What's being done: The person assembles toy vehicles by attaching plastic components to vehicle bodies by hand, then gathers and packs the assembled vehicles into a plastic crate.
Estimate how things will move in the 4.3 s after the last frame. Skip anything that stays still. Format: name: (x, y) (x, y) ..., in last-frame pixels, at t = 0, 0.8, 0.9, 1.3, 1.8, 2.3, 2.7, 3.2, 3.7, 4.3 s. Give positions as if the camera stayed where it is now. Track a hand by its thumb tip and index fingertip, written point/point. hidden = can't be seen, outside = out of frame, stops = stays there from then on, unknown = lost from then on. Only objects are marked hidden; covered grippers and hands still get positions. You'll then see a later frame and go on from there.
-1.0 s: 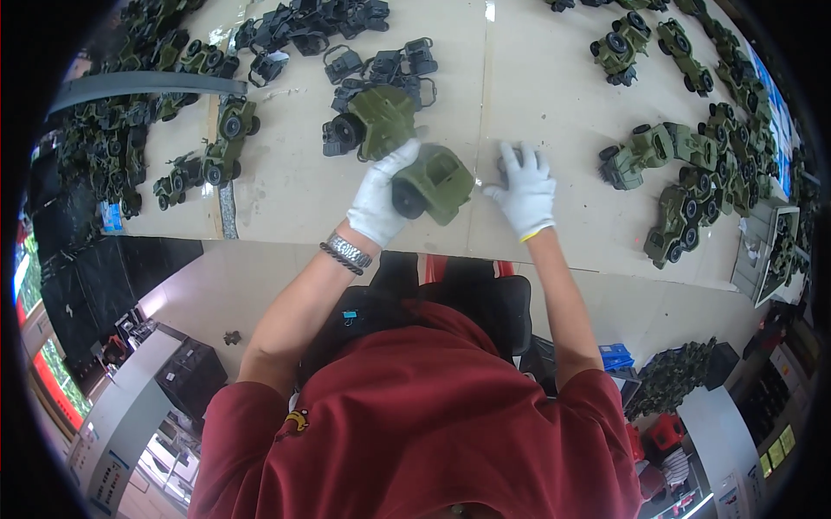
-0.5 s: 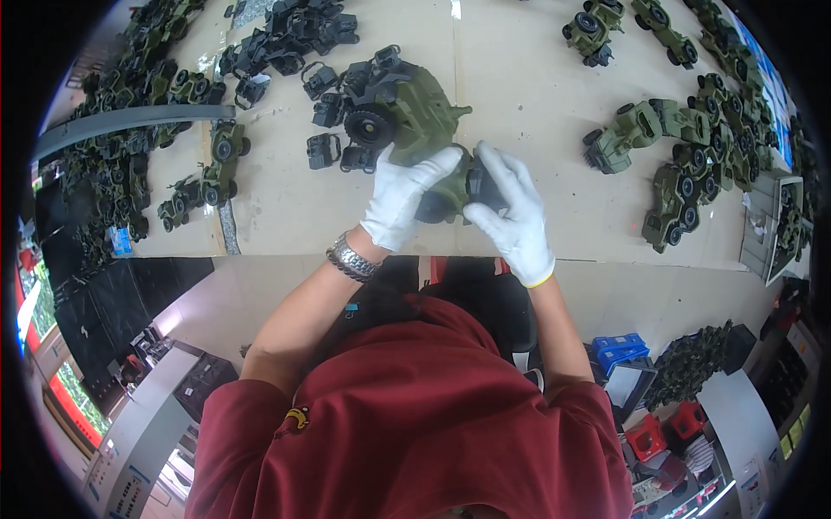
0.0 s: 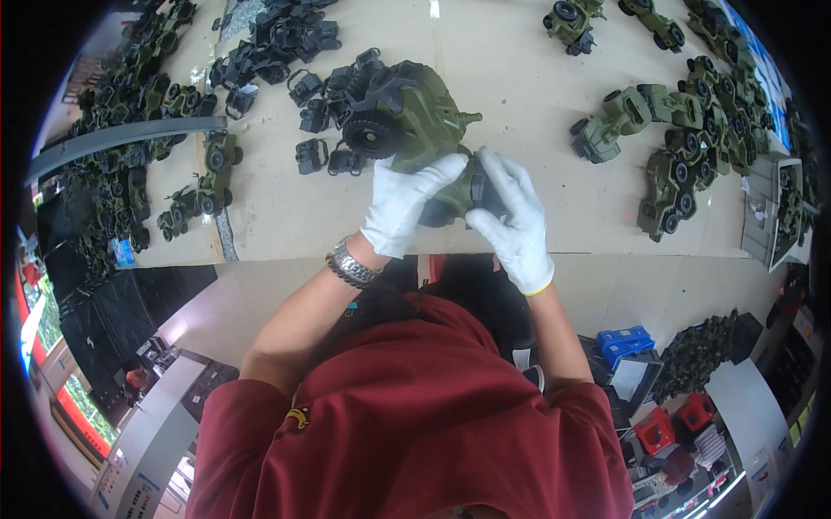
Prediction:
green toy vehicle: (415, 140) (471, 191) (477, 184) outside outside stops
green toy vehicle: (610, 125) (610, 125) (610, 125) (603, 131) (461, 125) (296, 197) (345, 175) (380, 136) (442, 132) (497, 149)
black plastic seat part: (373, 102) (373, 102) (373, 102) (373, 102) (373, 102) (402, 115) (474, 135) (440, 161) hidden hidden
left hand: (459, 162)/(446, 132) (470, 174)/(496, 180) (486, 166)/(512, 168) outside (474, 181)/(467, 136) (294, 199)/(306, 177) (349, 180)/(352, 162) (409, 144)/(405, 131) (460, 147)/(452, 125) (495, 126)/(526, 135)
right hand: (467, 217)/(486, 154) (493, 214)/(537, 173) (515, 190)/(547, 160) (641, 122)/(617, 84) (485, 170)/(499, 111) (414, 96)/(426, 93) (470, 144)/(471, 113) (434, 187)/(440, 128) (464, 213)/(473, 135) (549, 150)/(551, 122)

